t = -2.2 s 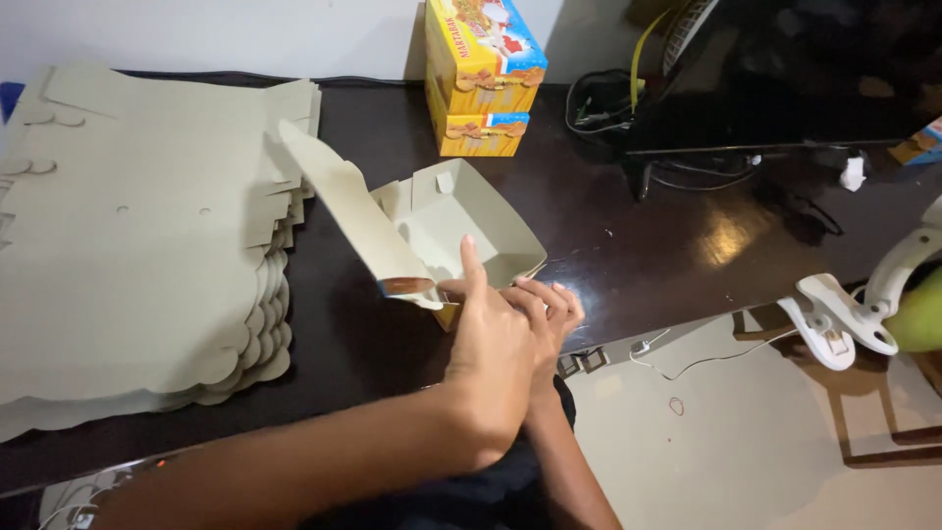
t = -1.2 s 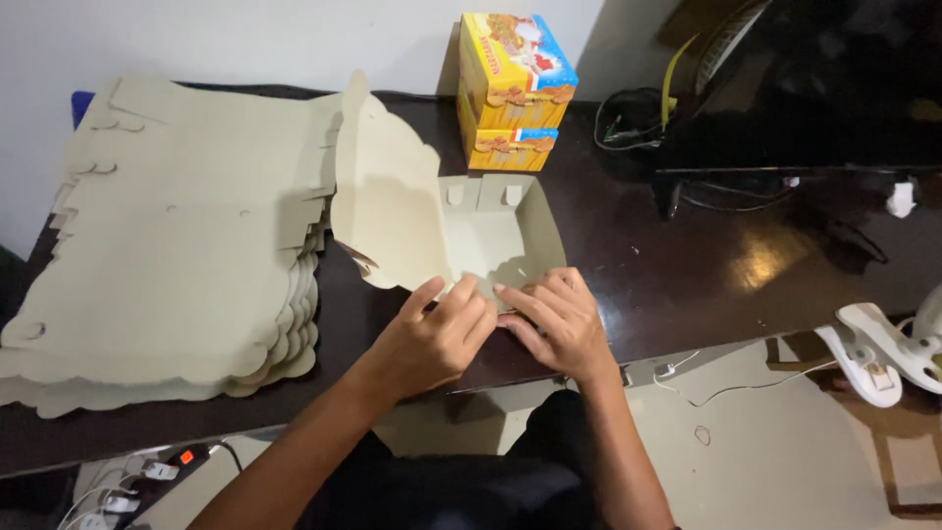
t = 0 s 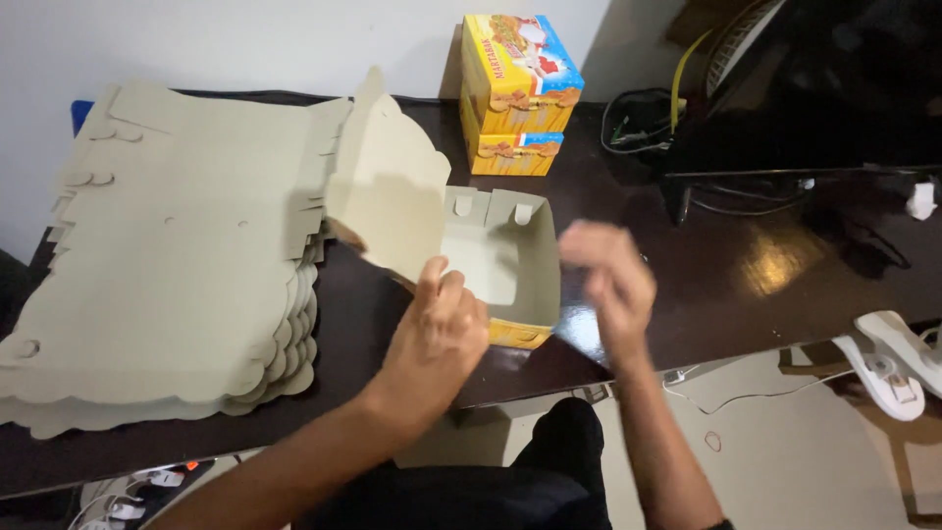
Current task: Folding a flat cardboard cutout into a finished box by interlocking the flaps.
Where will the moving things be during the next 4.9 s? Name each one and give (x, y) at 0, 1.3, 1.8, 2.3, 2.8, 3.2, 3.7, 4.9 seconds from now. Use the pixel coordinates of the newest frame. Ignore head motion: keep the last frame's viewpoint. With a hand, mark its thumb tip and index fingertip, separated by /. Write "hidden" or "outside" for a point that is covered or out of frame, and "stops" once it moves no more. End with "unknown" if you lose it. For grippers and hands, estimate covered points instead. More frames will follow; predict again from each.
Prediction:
yellow and blue cardboard box with scalloped lid: (449, 243) (450, 250) (458, 245) (476, 247) (491, 263) (513, 309) (523, 324) (508, 301)
left hand: (468, 314)/(464, 317) (393, 245)/(369, 216) (394, 216)/(389, 191) (422, 228)/(414, 203) (409, 216)/(435, 243) (473, 324)/(459, 231) (573, 314)/(531, 309) (557, 341)/(579, 339)
right hand: (577, 269)/(560, 249) (498, 252)/(515, 232) (556, 253)/(550, 276) (534, 256)/(539, 198) (577, 225)/(533, 228) (540, 211)/(537, 221) (568, 217)/(559, 228) (574, 369)/(591, 394)

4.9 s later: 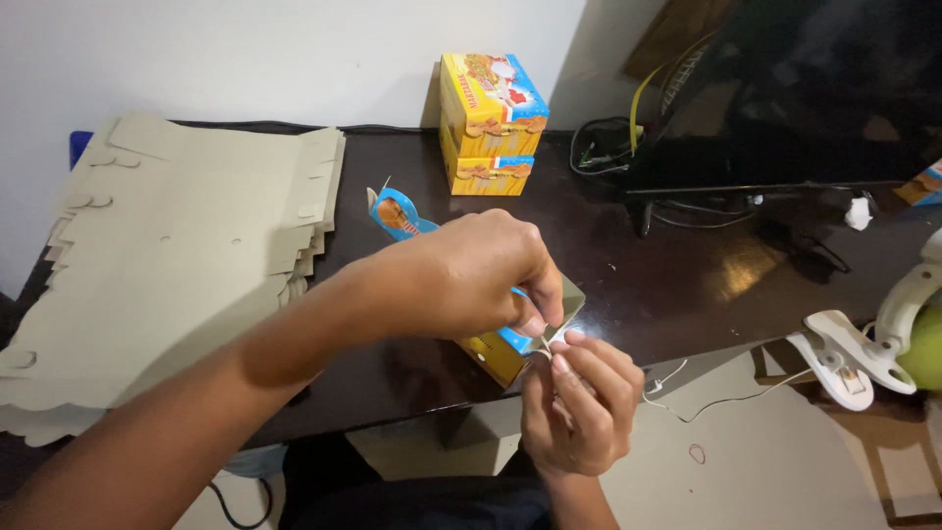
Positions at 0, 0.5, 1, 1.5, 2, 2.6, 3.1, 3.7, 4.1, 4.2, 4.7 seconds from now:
yellow and blue cardboard box with scalloped lid: (486, 294) (486, 295) (490, 292) (485, 297) (486, 288) (469, 269) (494, 233) (483, 270) (489, 273) (478, 276) (450, 263)
left hand: (529, 328)/(548, 327) (533, 320)/(539, 322) (538, 320)/(540, 326) (544, 310)/(538, 329) (551, 326)/(535, 304) (557, 257)/(539, 222) (421, 175)/(438, 144) (478, 256)/(474, 227) (512, 277)/(511, 274) (499, 275)/(507, 278) (496, 278)/(511, 272)
right hand: (545, 352)/(559, 370) (557, 349)/(563, 370) (550, 347)/(562, 361) (552, 330)/(565, 344) (549, 326)/(564, 323) (541, 250)/(556, 245) (584, 201)/(593, 173) (590, 165)/(593, 150) (540, 287)/(542, 271) (533, 292)/(536, 275) (530, 290)/(518, 276)

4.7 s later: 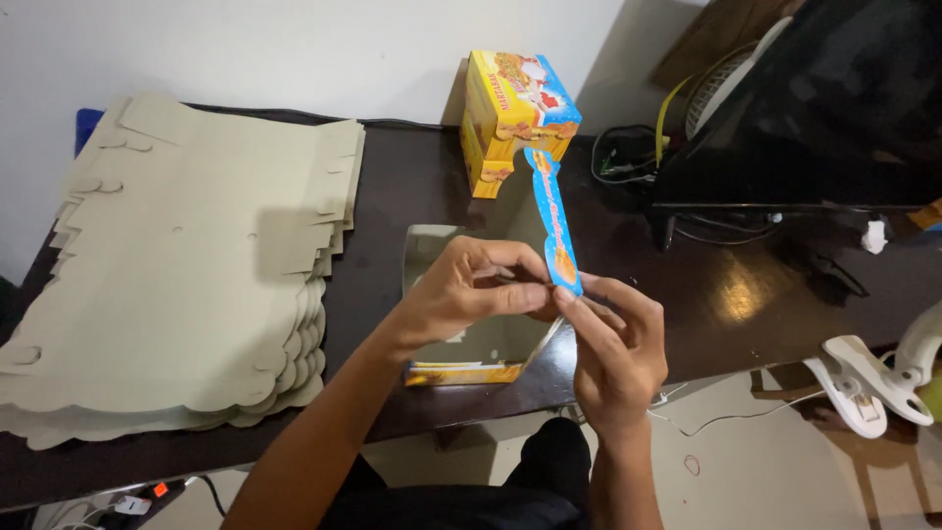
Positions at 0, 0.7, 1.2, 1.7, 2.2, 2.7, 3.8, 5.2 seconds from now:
yellow and blue cardboard box with scalloped lid: (493, 280) (498, 270) (493, 265) (482, 251) (485, 247) (480, 247) (462, 249) (460, 256)
left hand: (545, 299)/(559, 293) (551, 305)/(557, 289) (550, 281)/(553, 276) (556, 291)/(559, 286) (551, 282)/(554, 273) (549, 274)/(557, 270) (554, 274)/(555, 260) (551, 272)/(546, 272)
right hand: (575, 312)/(567, 298) (573, 292)/(559, 305) (571, 298)/(557, 307) (574, 287)/(567, 294) (594, 286)/(579, 294) (565, 284)/(605, 282) (566, 271)/(614, 270) (555, 280)/(607, 283)

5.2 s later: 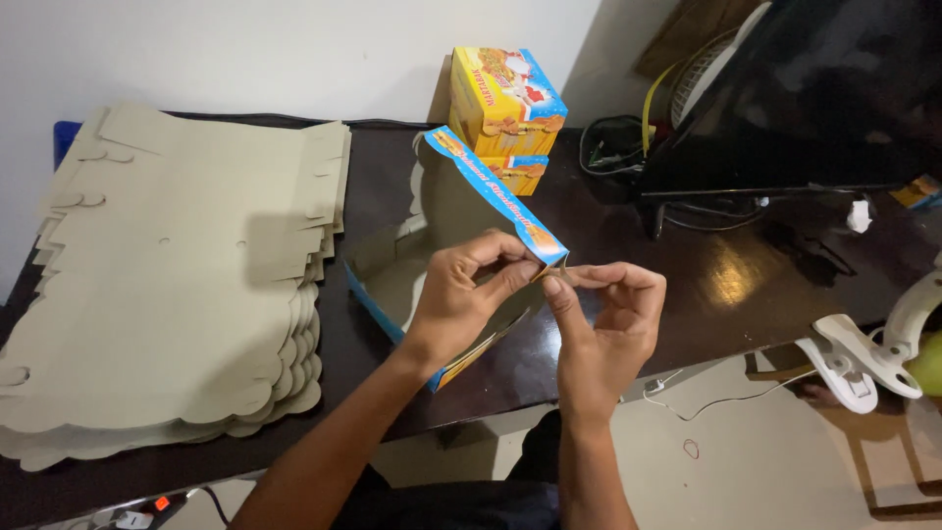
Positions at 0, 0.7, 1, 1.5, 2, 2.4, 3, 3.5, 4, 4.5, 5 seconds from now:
yellow and blue cardboard box with scalloped lid: (453, 253) (475, 261) (468, 255) (461, 253) (459, 249) (455, 252) (453, 258) stops
left hand: (545, 265)/(539, 266) (551, 286)/(551, 278) (548, 277)/(546, 258) (544, 264)/(536, 263) (547, 267)/(537, 264) (554, 271)/(535, 273) (548, 271)/(539, 272) stops
right hand: (548, 273)/(601, 273) (564, 273)/(610, 284) (555, 277)/(606, 272) (550, 271)/(611, 275) (554, 266)/(615, 288) (551, 270)/(603, 300) (546, 270)/(612, 286) (550, 266)/(613, 278) stops

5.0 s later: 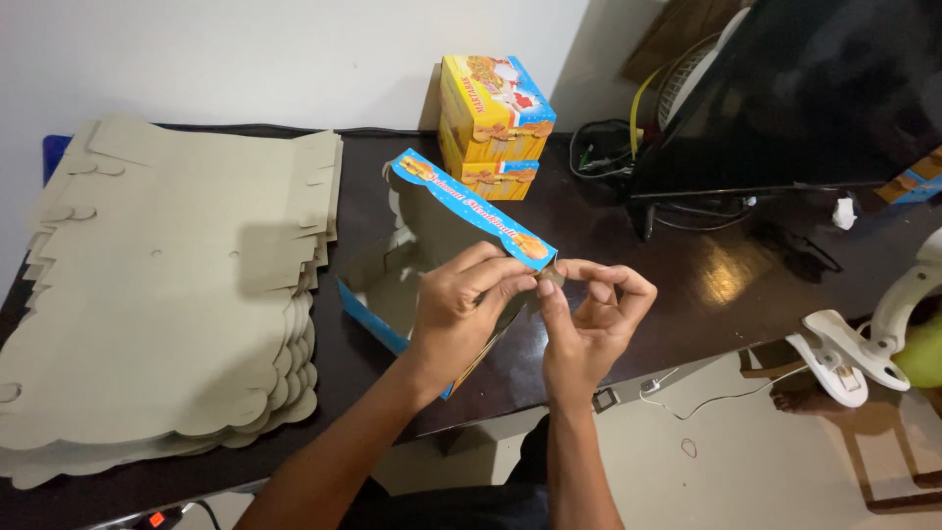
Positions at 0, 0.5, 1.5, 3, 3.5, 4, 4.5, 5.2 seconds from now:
left hand: (535, 270)/(536, 276) (535, 274)/(536, 276) (527, 268)/(519, 270) (532, 270)/(532, 269) (529, 268)/(530, 265) (525, 262)/(518, 262) (529, 272)/(518, 272) (524, 269)/(517, 275)
right hand: (540, 279)/(600, 277) (545, 273)/(598, 274) (535, 271)/(602, 274) (537, 271)/(599, 250) (545, 269)/(604, 250) (548, 265)/(601, 254) (538, 266)/(595, 265) (536, 265)/(577, 266)

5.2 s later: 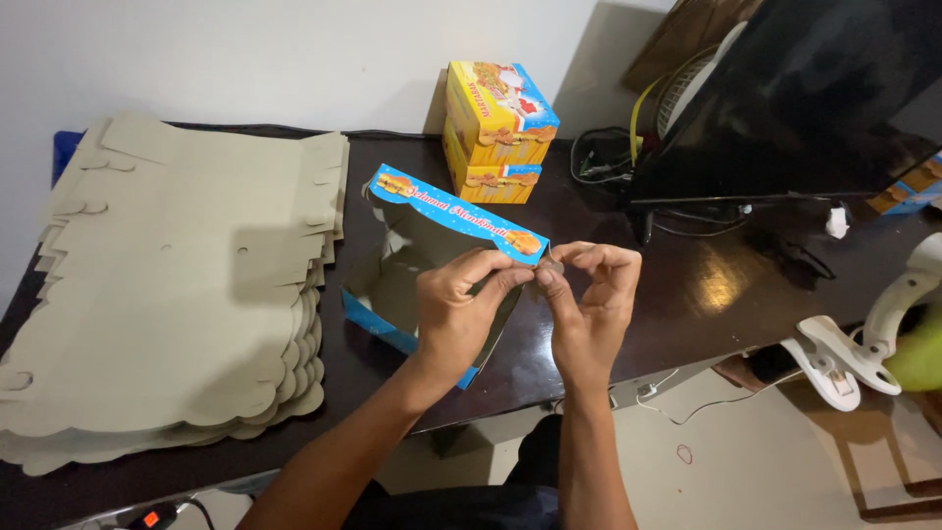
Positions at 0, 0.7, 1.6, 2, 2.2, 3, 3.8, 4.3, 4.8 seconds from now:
right hand: (542, 264)/(583, 266) (537, 267)/(581, 266) (546, 263)/(581, 241) (541, 260)/(558, 245) (544, 257)/(546, 254) (532, 256)/(557, 268) (532, 261)/(561, 265) (527, 260)/(563, 259) (539, 259)/(566, 259)

